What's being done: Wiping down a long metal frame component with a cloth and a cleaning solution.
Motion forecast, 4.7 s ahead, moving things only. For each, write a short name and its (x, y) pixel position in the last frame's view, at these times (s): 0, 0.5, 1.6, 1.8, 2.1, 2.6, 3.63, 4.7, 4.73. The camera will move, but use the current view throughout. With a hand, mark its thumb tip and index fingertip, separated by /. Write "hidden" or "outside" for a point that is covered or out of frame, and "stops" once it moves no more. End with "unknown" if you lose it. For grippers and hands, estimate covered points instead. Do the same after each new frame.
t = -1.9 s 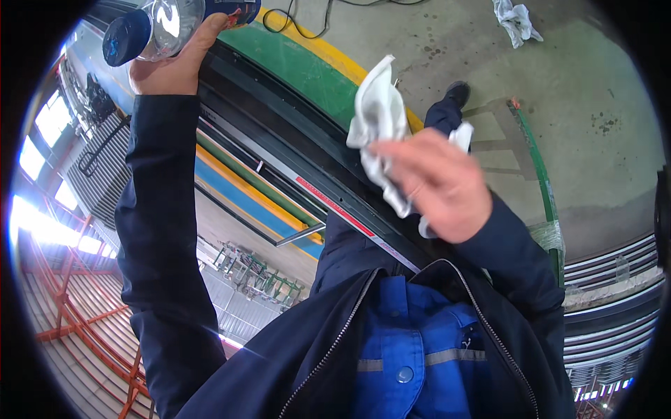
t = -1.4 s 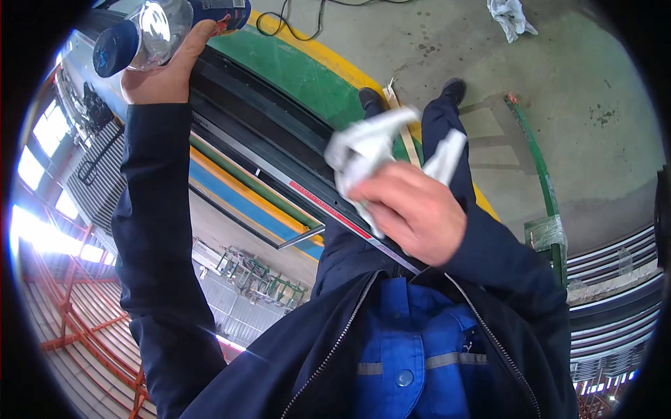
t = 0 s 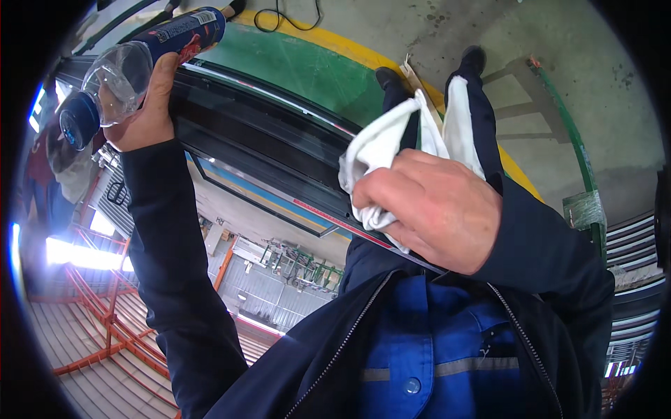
clear plastic bottle with blue cap and label: (138, 63) (152, 52) hidden hidden hidden hidden hidden hidden hidden
stained white cloth: (388, 149) (391, 135) (389, 154) (343, 132) (409, 180) (392, 153) (381, 138) (404, 137) (405, 136)
left hand: (173, 53)/(132, 47) (188, 43)/(142, 34) (123, 65)/(119, 58) (123, 64)/(115, 58) (130, 68)/(117, 63) (136, 66)/(124, 62) (142, 60)/(133, 55) (150, 56)/(141, 49) (147, 60)/(139, 51)
right hand: (395, 220)/(377, 209) (382, 203)/(371, 191) (386, 215)/(379, 201) (349, 201)/(341, 191) (410, 241)/(403, 233) (406, 179)/(396, 142) (383, 202)/(364, 184) (377, 216)/(372, 206) (381, 219)/(375, 210)

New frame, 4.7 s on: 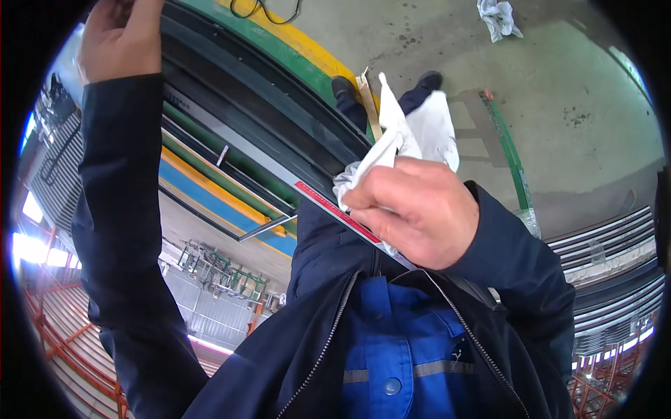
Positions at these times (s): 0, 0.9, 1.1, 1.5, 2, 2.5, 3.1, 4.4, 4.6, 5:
stained white cloth: (405, 142) (417, 145) (415, 145) (403, 115) (446, 136) (421, 137) (402, 113) (409, 118) (400, 106) (391, 103)
left hand: outside outside outside outside outside outside (139, 1)/outside (148, 1)/outside stops
right hand: (368, 219)/(366, 209) (365, 226)/(370, 216) (354, 216)/(357, 206) (329, 166)/(324, 156) (413, 185)/(392, 166) (379, 212)/(375, 200) (366, 196)/(358, 193) (377, 204)/(376, 206) (359, 195)/(357, 194) (355, 197)/(356, 192)

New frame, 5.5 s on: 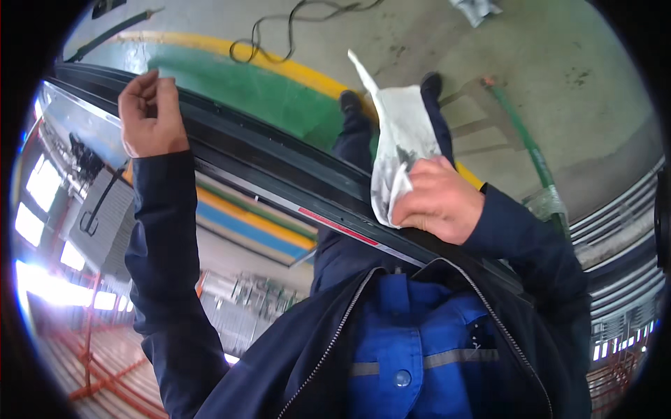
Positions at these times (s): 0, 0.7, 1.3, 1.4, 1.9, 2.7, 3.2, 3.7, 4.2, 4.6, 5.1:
stained white cloth: (401, 145) (475, 193) (365, 86) (322, 102) (429, 195) (478, 236) (454, 161) (469, 256) (441, 241) (405, 177) (438, 250)
left hand: (165, 79)/(153, 75) (450, 227)/(493, 152) (289, 75)/(324, 35) (303, 99)/(333, 67) (418, 199)/(438, 193) (466, 230)/(481, 212) (428, 236)/(433, 222) (460, 258)/(462, 236) (434, 236)/(442, 224) (370, 194)/(387, 177) (421, 246)/(422, 226)
right hand: (406, 218)/(405, 215) (536, 227)/(536, 191) (507, 246)/(518, 242) (508, 244)/(518, 241) (506, 261)/(510, 267) (508, 254)/(514, 258) (508, 267)/(512, 270) stops

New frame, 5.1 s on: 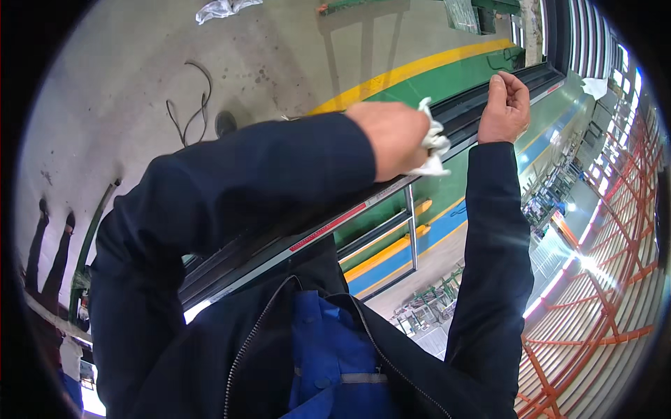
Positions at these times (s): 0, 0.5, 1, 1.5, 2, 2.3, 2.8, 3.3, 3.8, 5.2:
stained white cloth: (430, 142) (201, 189) (240, 224) (228, 216) (245, 212) (243, 207) (234, 218) (234, 221) (193, 230) (219, 175)
left hand: (414, 158)/(398, 145) (228, 277)/(227, 256) (255, 287)/(270, 259) (248, 284)/(269, 250) (261, 278)/(286, 243) (261, 266)/(286, 237) (271, 267)/(298, 232) (274, 267)/(296, 239) (216, 281)/(233, 272) (253, 236)/(287, 202)

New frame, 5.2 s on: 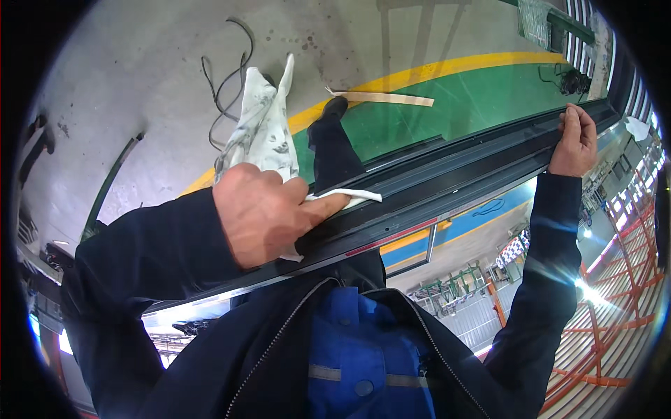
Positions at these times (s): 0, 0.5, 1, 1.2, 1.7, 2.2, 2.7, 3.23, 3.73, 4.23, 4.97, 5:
stained white cloth: (262, 147) (270, 135) (262, 108) (283, 162) (248, 186) (279, 185) (252, 189) (223, 178) (275, 152) (238, 179) (276, 154) (269, 157)
left hand: (295, 224)/(342, 191) (302, 225)/(339, 200) (360, 190)/(380, 173) (318, 237)/(364, 222) (311, 268)/(354, 233) (313, 270)/(356, 234) (326, 263)/(364, 227) (274, 252)/(323, 242) (305, 242)/(352, 228) (281, 258)/(328, 240) (311, 230)/(365, 224) (312, 230)/(364, 226)

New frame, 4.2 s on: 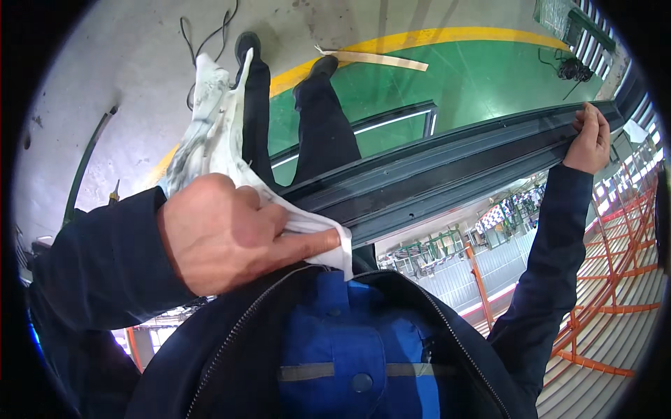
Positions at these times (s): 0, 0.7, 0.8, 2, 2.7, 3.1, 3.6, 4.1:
stained white cloth: (225, 157) (273, 126) (264, 129) (310, 79) (266, 117) (250, 127) (326, 92) (314, 95)
left hand: (282, 249)/(336, 227) (317, 217)/(379, 210) (318, 217)/(378, 212) (363, 188)/(422, 199) (293, 214)/(351, 203) (287, 218)/(335, 206) (329, 190)/(383, 198) (377, 179)/(406, 156)

